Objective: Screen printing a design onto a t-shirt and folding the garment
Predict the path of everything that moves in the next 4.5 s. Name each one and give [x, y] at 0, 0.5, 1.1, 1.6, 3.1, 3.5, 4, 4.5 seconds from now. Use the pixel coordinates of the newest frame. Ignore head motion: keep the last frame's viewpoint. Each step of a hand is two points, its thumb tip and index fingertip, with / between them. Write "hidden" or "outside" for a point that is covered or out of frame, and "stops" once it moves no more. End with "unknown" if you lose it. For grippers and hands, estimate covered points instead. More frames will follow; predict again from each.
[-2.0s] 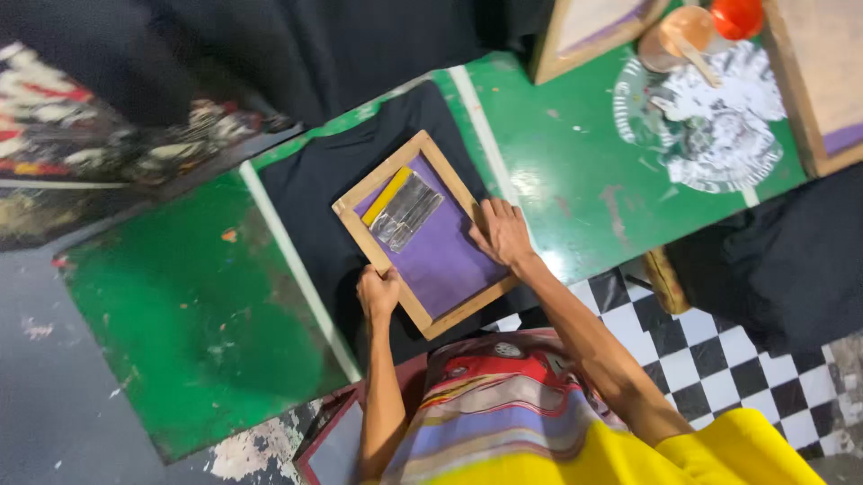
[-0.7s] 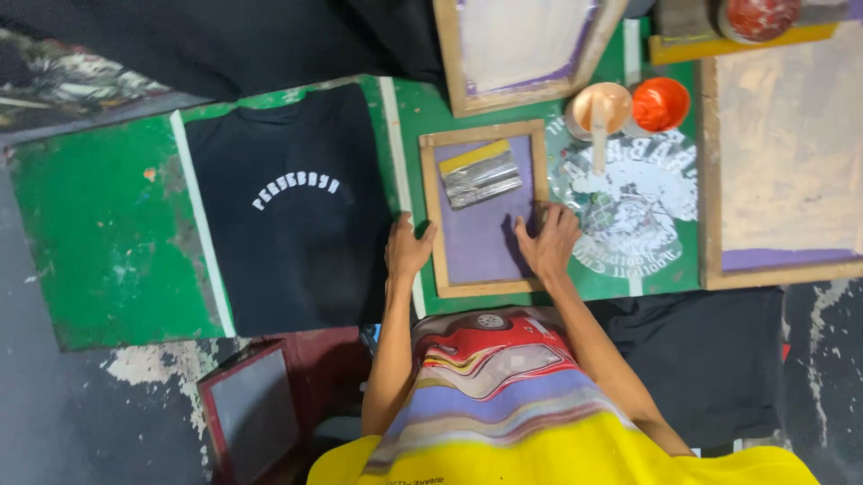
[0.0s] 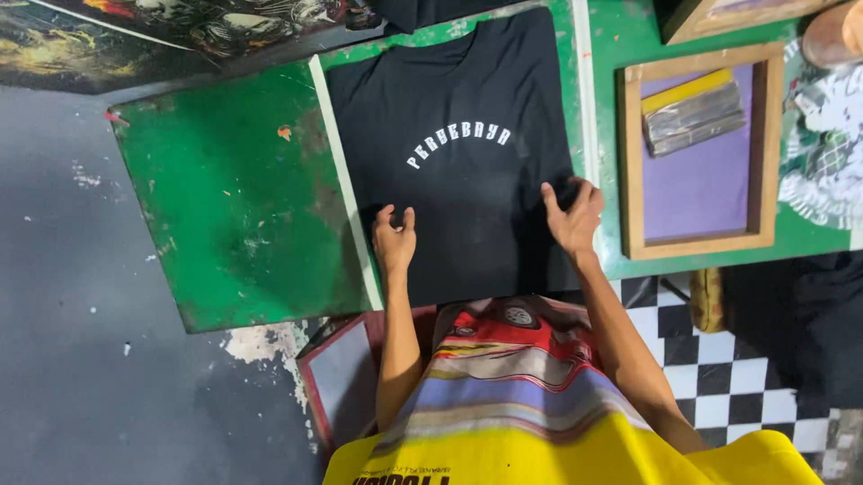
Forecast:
black t-shirt with white arched lettering: [458, 168] [455, 172] [624, 265] outside hidden hidden hidden hidden
pile of black t-shirts: [798, 327] [798, 327] [798, 327] [798, 327] [851, 334] [825, 354] [744, 357] [539, 320]
left hand: [409, 209]/[392, 206] [383, 228]/[377, 228] [495, 240]/[495, 221] [838, 302]/[849, 295] [826, 313]/[822, 316] [830, 333]/[805, 328] [702, 309]/[699, 300] [480, 321]/[496, 303]
right hand: [546, 186]/[571, 183] [559, 206]/[567, 208] [772, 321]/[787, 298] outside outside [846, 392]/[844, 378] outside/[775, 484] [623, 355]/[544, 367]

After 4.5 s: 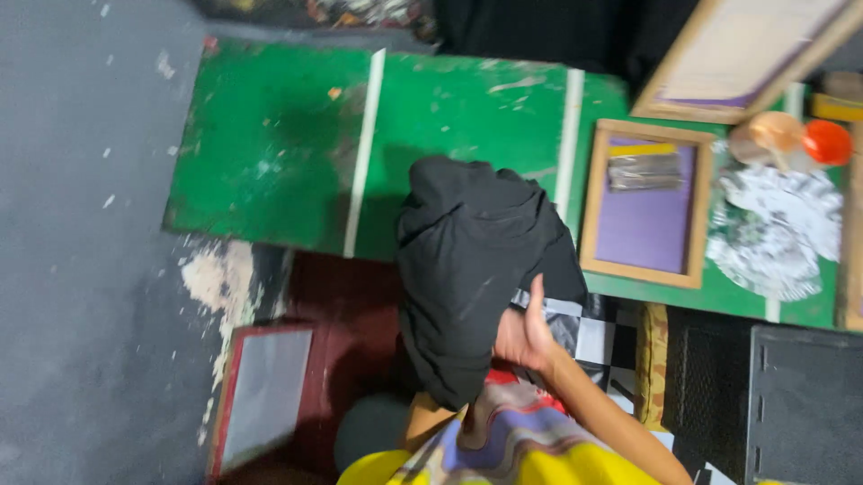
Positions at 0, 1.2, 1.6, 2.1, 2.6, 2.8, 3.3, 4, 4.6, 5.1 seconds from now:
pile of black t-shirts: [479, 263] [236, 126] [228, 123] stops
plain black t-shirt with red tag: hidden hidden hidden hidden [214, 146] [215, 154] [344, 171] [439, 166] [398, 126] [386, 138]
left hand: [428, 282]/[447, 279] [327, 253]/[338, 248] [292, 208]/[302, 209] [275, 210]/[290, 221] [257, 181]/[261, 173] [268, 178]/[274, 172] [345, 176]/[351, 177] [395, 172]/[390, 181] [375, 69]/[374, 79] [389, 81]/[376, 103]
right hand: [537, 280]/[471, 301] [299, 195]/[311, 153] [272, 220]/[292, 206] [251, 186]/[268, 186] [176, 170]/[179, 158] [145, 208]/[156, 198] [334, 147]/[354, 130] [465, 108]/[466, 95] [428, 135]/[430, 143] [410, 145]/[416, 155]

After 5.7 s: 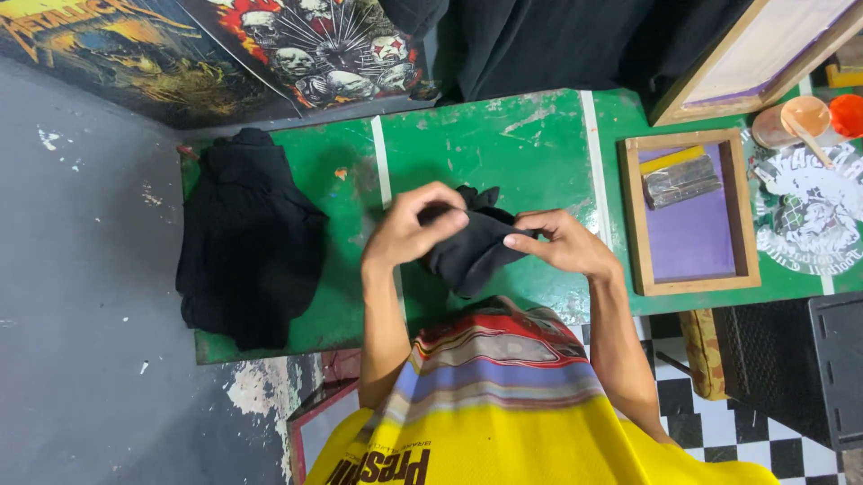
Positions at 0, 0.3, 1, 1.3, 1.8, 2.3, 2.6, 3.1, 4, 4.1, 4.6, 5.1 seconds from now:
plain black t-shirt with red tag: [471, 244] [461, 241] [454, 230] [459, 232] [477, 236] [472, 232] [487, 225] [507, 227] [500, 209] [498, 176] [511, 197] [513, 188]
left hand: [468, 220]/[465, 213] [486, 242]/[479, 241] [488, 258]/[482, 254] [476, 245]/[465, 240] [479, 250]/[475, 225] [468, 179]/[455, 157] [483, 216]/[470, 196] [474, 239]/[475, 231] [425, 249]/[459, 250] [410, 225]/[448, 212] [464, 233]/[465, 236] [481, 258]/[490, 228]
right hand: [508, 246]/[516, 255] [500, 255]/[499, 258] [494, 258]/[497, 263] [492, 255]/[491, 258] [510, 259]/[523, 267] [496, 243]/[507, 242] [501, 236]/[510, 188] [572, 191]/[579, 198] [588, 152]/[525, 158] [590, 162]/[506, 167] [529, 256]/[498, 271] [526, 237]/[500, 253]

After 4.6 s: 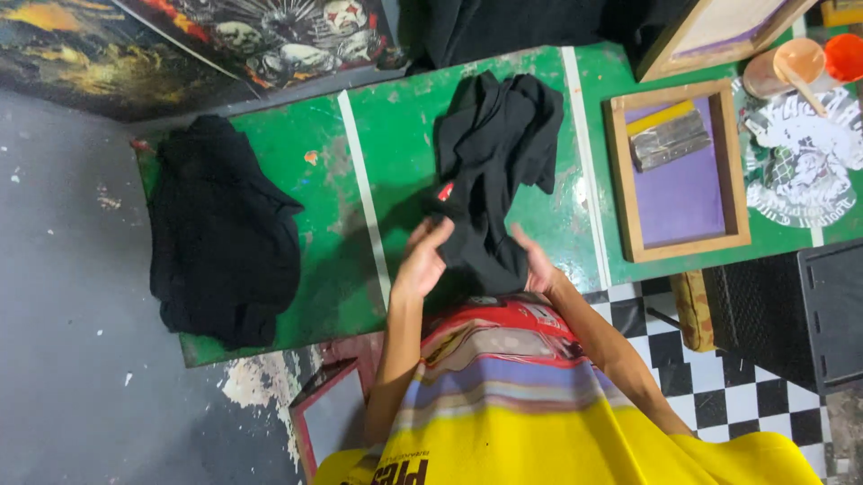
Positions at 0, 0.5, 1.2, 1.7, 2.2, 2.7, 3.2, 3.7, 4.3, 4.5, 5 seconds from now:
plain black t-shirt with red tag: [494, 168] [495, 158] [498, 147] [497, 150] [504, 169] [504, 176] [510, 202] [508, 191] [503, 183] stops
left hand: [445, 213]/[446, 215] [466, 236]/[473, 204] [451, 220]/[443, 180] [444, 207]/[429, 178] [447, 268]/[457, 261] [449, 268]/[454, 253] [449, 227]/[463, 231] [469, 214]/[470, 223] [475, 224]/[457, 202] [451, 224]/[431, 198] [457, 228]/[434, 201]
right hand: [516, 229]/[485, 245] [512, 209]/[486, 226] [473, 200]/[494, 191] [483, 191]/[498, 192] [542, 208]/[551, 196] [554, 261]/[547, 238] [559, 199]/[515, 216] [452, 239]/[477, 215] [460, 223]/[473, 194] [461, 223]/[470, 199] [465, 225]/[476, 210]

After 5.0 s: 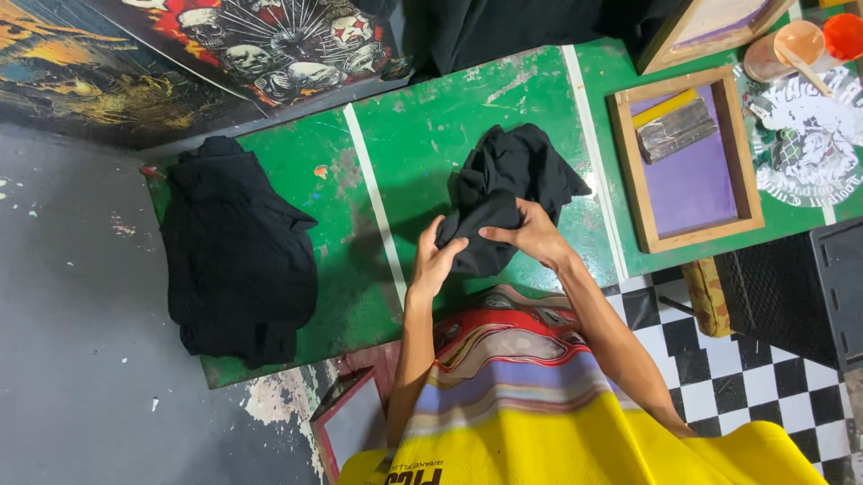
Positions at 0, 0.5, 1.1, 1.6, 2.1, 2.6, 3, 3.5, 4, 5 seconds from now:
plain black t-shirt with red tag: [507, 195] [504, 192] [512, 189] [535, 189] [561, 202] [559, 205] [555, 202] [533, 193] [536, 194] [548, 190]
left hand: [470, 239]/[444, 214] [477, 229]/[443, 207] [484, 237]/[474, 208] [562, 247]/[556, 241] [585, 246]/[582, 246] [566, 248]/[562, 254] [551, 234]/[546, 231] [551, 241]/[561, 239] [520, 249]/[524, 219] [511, 208]/[523, 212]
right hand: [479, 236]/[489, 220] [487, 231]/[497, 217] [496, 237]/[494, 229] [554, 238]/[559, 229] [602, 234]/[602, 237] [605, 227]/[601, 219] [646, 174]/[637, 170] [544, 223]/[567, 216] [557, 214]/[552, 205] [533, 222]/[527, 194]

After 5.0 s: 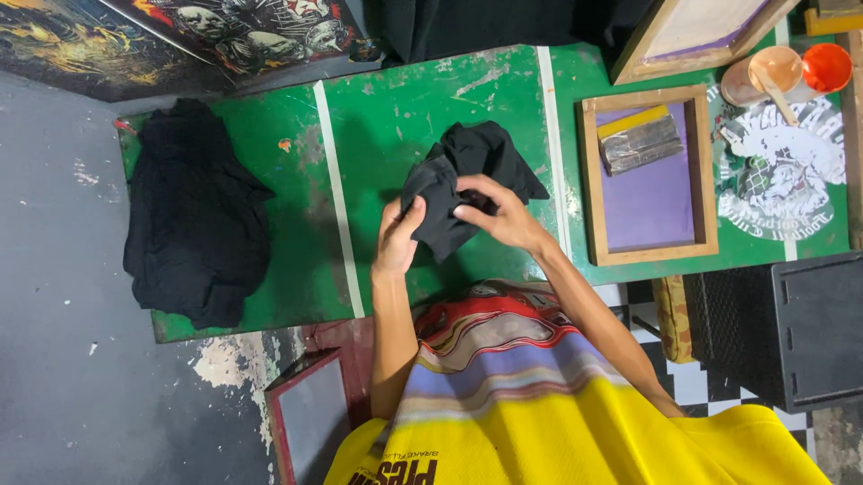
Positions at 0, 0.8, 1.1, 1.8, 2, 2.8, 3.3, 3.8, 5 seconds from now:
plain black t-shirt with red tag: [468, 182] [472, 187] [464, 179] [469, 176] [468, 177] [466, 177] [467, 171] [483, 171] [464, 194]
left hand: [423, 194]/[435, 200] [417, 186]/[418, 183] [450, 195]/[445, 203] [460, 209]/[443, 222] [457, 214]/[458, 208] [447, 212]/[440, 220] [436, 211]/[436, 219] [455, 214]/[455, 222] [429, 168]/[430, 158]
right hand: [456, 213]/[453, 185] [531, 174]/[542, 160] [445, 211]/[442, 163] [457, 217]/[453, 179] [461, 197]/[462, 194] [483, 183]/[478, 152] [476, 216]/[472, 184] [467, 227]/[473, 223] [476, 191]/[460, 151]

